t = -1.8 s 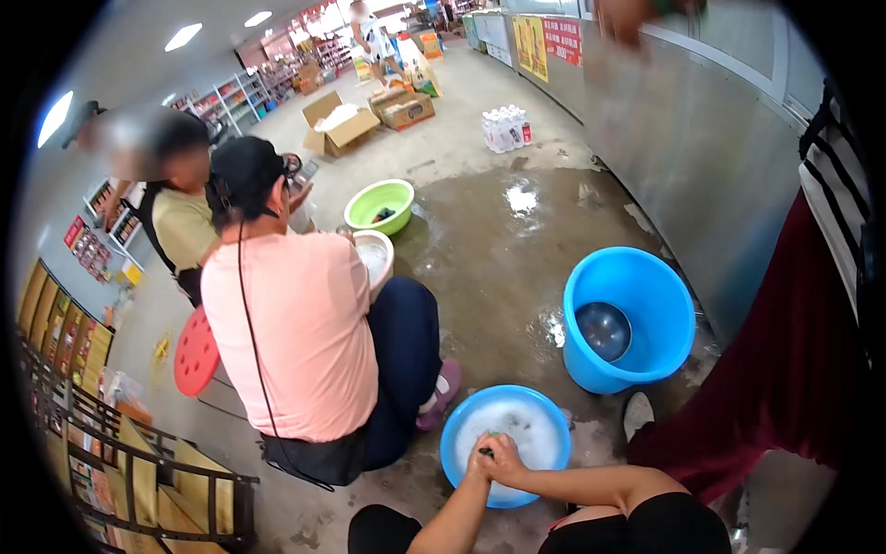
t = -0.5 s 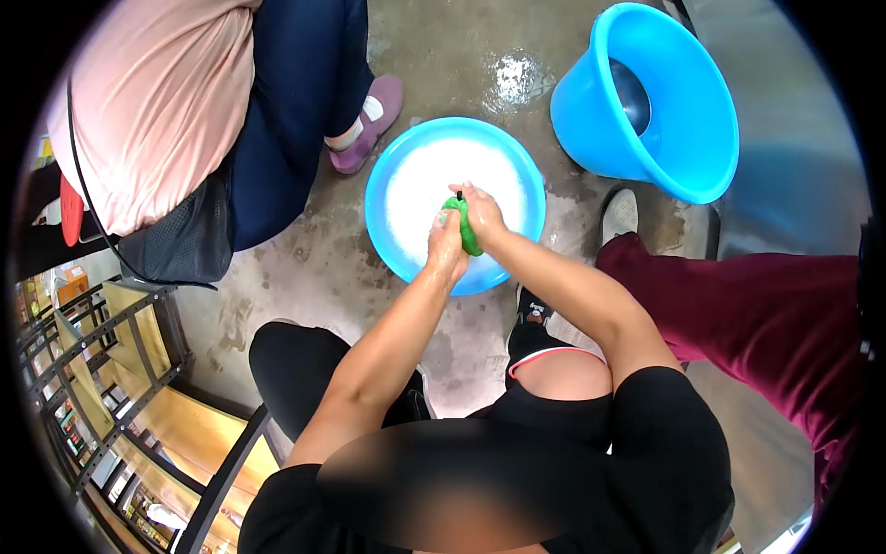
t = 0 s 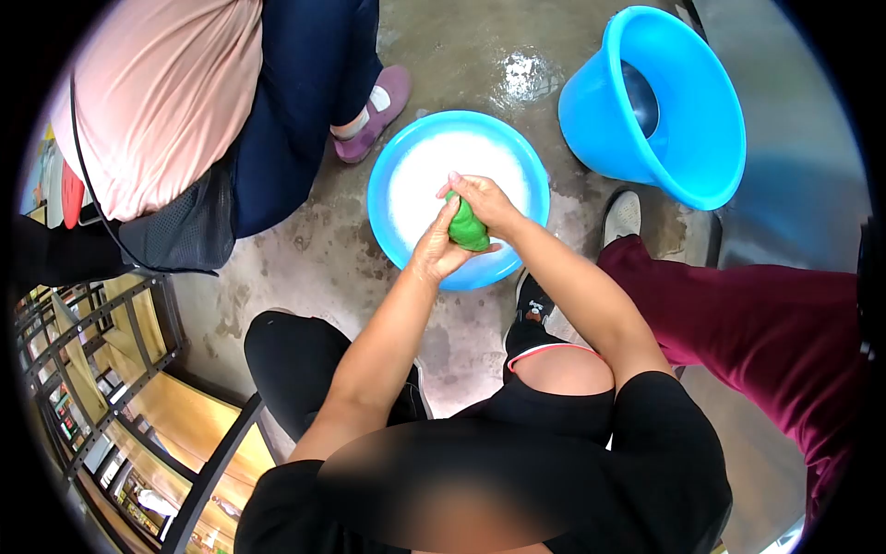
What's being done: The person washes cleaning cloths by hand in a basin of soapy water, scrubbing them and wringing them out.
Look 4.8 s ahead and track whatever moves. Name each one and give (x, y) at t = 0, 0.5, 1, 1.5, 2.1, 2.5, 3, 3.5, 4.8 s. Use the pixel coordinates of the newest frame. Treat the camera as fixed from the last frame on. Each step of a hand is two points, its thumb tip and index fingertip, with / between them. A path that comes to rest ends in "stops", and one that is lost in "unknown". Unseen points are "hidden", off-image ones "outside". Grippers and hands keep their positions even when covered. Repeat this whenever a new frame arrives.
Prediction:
green cloth: (468, 226) (473, 225) (477, 211) (461, 171) (423, 194) (447, 204) (432, 192) (454, 206) (491, 168)
dark gray cloth: hidden hidden hidden hidden (480, 145) (480, 145) (480, 145) (480, 145) (439, 203)
left hand: (452, 198)/(477, 195) (490, 224)/(493, 217) (488, 222)/(480, 217) (448, 211)/(450, 178) (420, 171)/(446, 176) (424, 181)/(439, 183) (414, 175)/(437, 181) (425, 190)/(435, 188) (426, 195)/(442, 198)
right hand: (449, 182)/(442, 197) (443, 180)/(424, 174) (461, 175)/(456, 180) (481, 181)/(480, 155) (423, 246)/(405, 226) (452, 184)/(453, 171) (439, 204)/(435, 189) (469, 190)/(469, 176) (414, 248)/(428, 225)

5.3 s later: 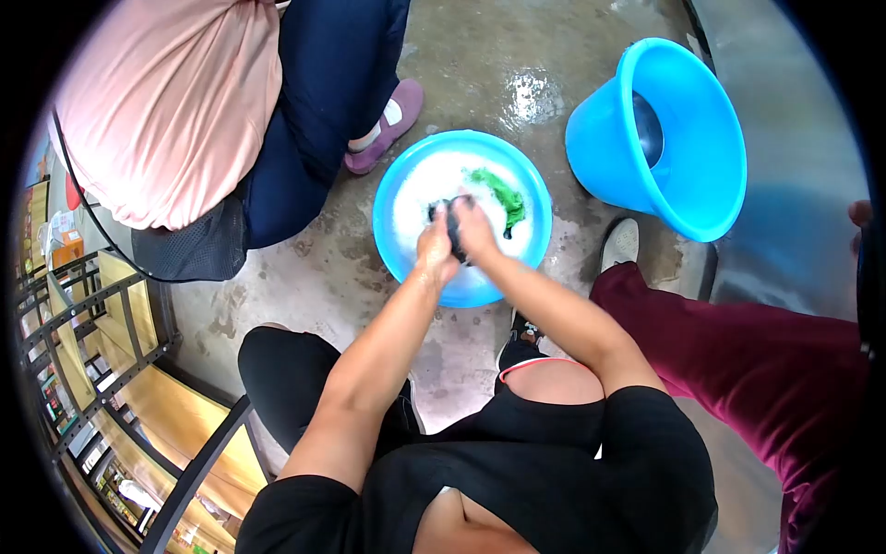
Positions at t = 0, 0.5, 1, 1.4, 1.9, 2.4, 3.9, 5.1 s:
dark gray cloth: (453, 226) (457, 235) (447, 266) (448, 273) (457, 258) (449, 229) (418, 259) (450, 261)
left hand: (439, 203)/(458, 209) (430, 207)/(456, 206) (470, 250)/(495, 235) (495, 253)/(491, 251) (494, 260)/(488, 261) (428, 232)/(429, 235) (437, 220)/(451, 220) (448, 215)/(458, 221)
right hand: (456, 202)/(458, 193) (454, 196)/(444, 203) (453, 230)/(434, 223) (447, 211)/(444, 215) (466, 210)/(461, 215) (470, 225)/(477, 210) (428, 267)/(431, 242) (452, 222)/(456, 210)

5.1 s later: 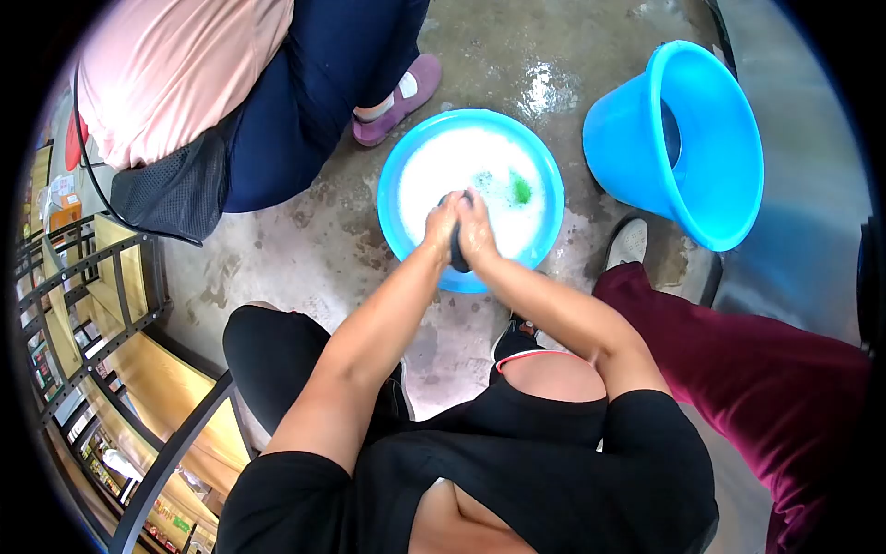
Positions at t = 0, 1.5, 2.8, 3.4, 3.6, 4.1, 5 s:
dark gray cloth: (458, 238) (445, 206) (457, 216) (471, 228) (467, 215) (467, 212) (440, 231)
left hand: (457, 194)/(466, 201) (451, 196)/(463, 194) (444, 184)/(466, 195) (471, 205)/(465, 201) (430, 232)/(441, 180) (446, 243)/(448, 221) (437, 192)/(461, 196)
right hand: (461, 201)/(465, 190) (449, 216)/(457, 203) (449, 227)/(460, 203) (478, 196)/(474, 206) (501, 221)/(489, 195) (487, 225)/(486, 216) (420, 277)/(420, 259)

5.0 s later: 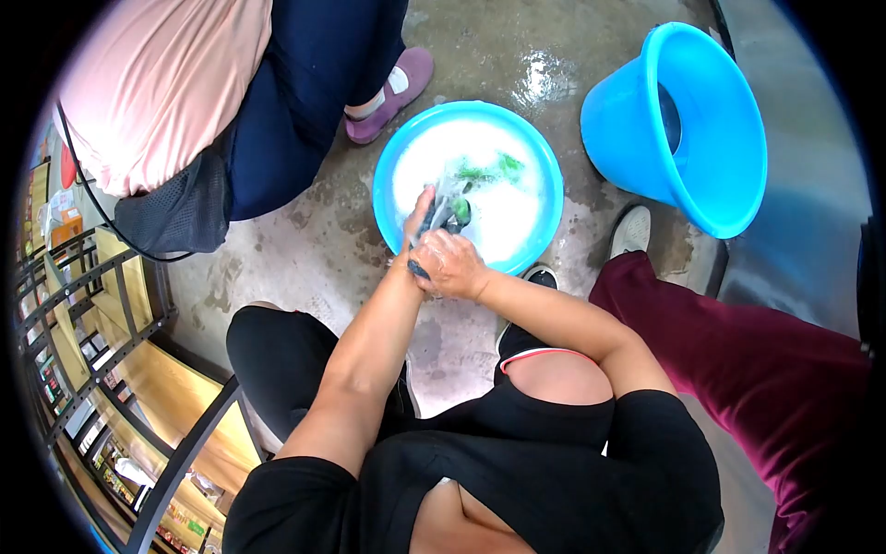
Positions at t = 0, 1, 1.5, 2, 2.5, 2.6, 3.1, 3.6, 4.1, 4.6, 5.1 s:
dark gray cloth: (438, 226) (464, 201) (447, 209) (457, 224) (435, 223) (437, 218) (445, 209) (440, 217) (436, 198) (453, 214) (452, 216)
left hand: (432, 186)/(458, 189) (415, 192)/(414, 194) (401, 205)/(388, 191) (433, 183)/(441, 195) (441, 188)/(457, 187) (436, 191)/(455, 190) (430, 203)/(424, 204) (428, 205)/(451, 205) (437, 196)/(450, 195) (449, 193)/(453, 193) (448, 217)/(439, 224)
right hand: (419, 273)/(418, 255) (508, 202)/(521, 186) (492, 224)/(497, 187) (472, 235)/(463, 221) (411, 275)/(407, 252) (423, 263)/(422, 243) (469, 215)/(478, 191) (411, 274)/(407, 254) (438, 216)/(440, 199) (455, 192)/(458, 183) (475, 200)/(477, 199)

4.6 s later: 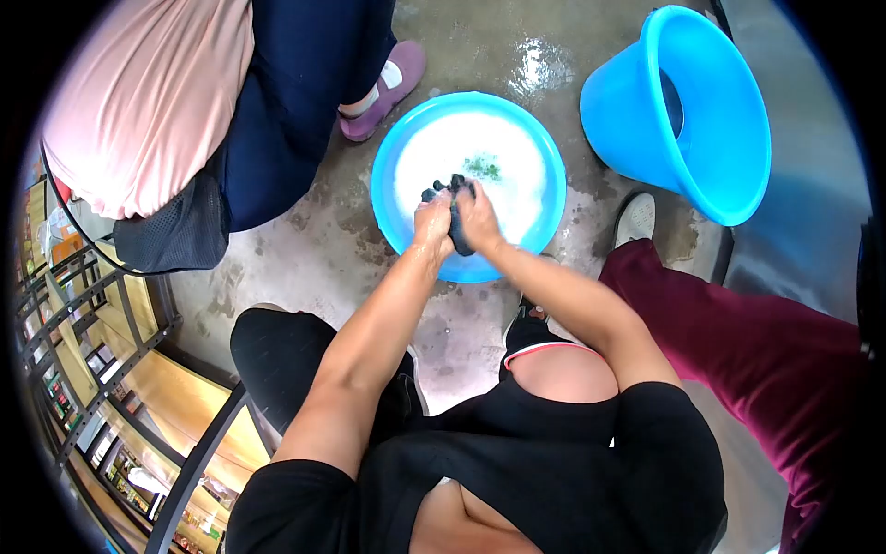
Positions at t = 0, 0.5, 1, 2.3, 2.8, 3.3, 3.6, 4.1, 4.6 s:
dark gray cloth: (454, 212) (453, 214) (443, 194) (436, 192) (436, 191) (457, 197) (447, 194) (438, 218) (451, 217)
left hand: (449, 191)/(454, 191) (449, 215)/(440, 221) (462, 184)/(471, 183) (452, 191)/(462, 187) (453, 183)/(467, 179) (470, 190)/(483, 184) (438, 182)/(471, 178) (441, 186)/(450, 191) (437, 198)/(449, 198)
right hand: (456, 190)/(458, 180) (476, 196)/(478, 194) (462, 202)/(466, 175) (455, 220)/(459, 192) (463, 196)/(470, 177) (477, 184)/(481, 167) (462, 192)/(469, 170) (435, 283)/(412, 254) (460, 212)/(464, 193)

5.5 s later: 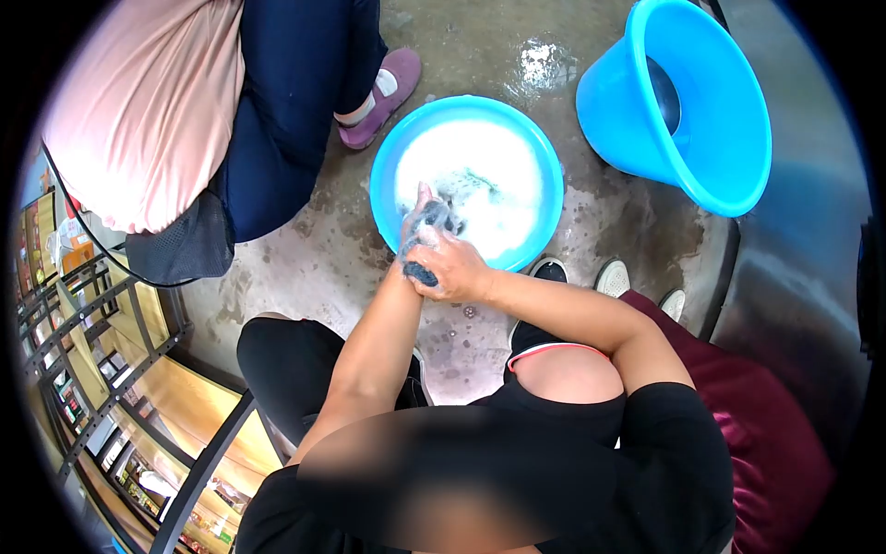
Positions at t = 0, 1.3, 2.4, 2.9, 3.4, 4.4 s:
dark gray cloth: (428, 235) (469, 221) (461, 219) (468, 193) (451, 231) (472, 235)
left hand: (430, 183)/(454, 192) (451, 196)/(475, 201) (477, 230)/(479, 234) (461, 220)/(456, 189) (454, 223)/(469, 250) (462, 253)/(467, 221)
right hand: (418, 280)/(411, 261) (466, 179)/(457, 184) (476, 202)/(459, 186) (489, 222)/(476, 196) (470, 224)/(448, 197) (486, 245)/(473, 235)

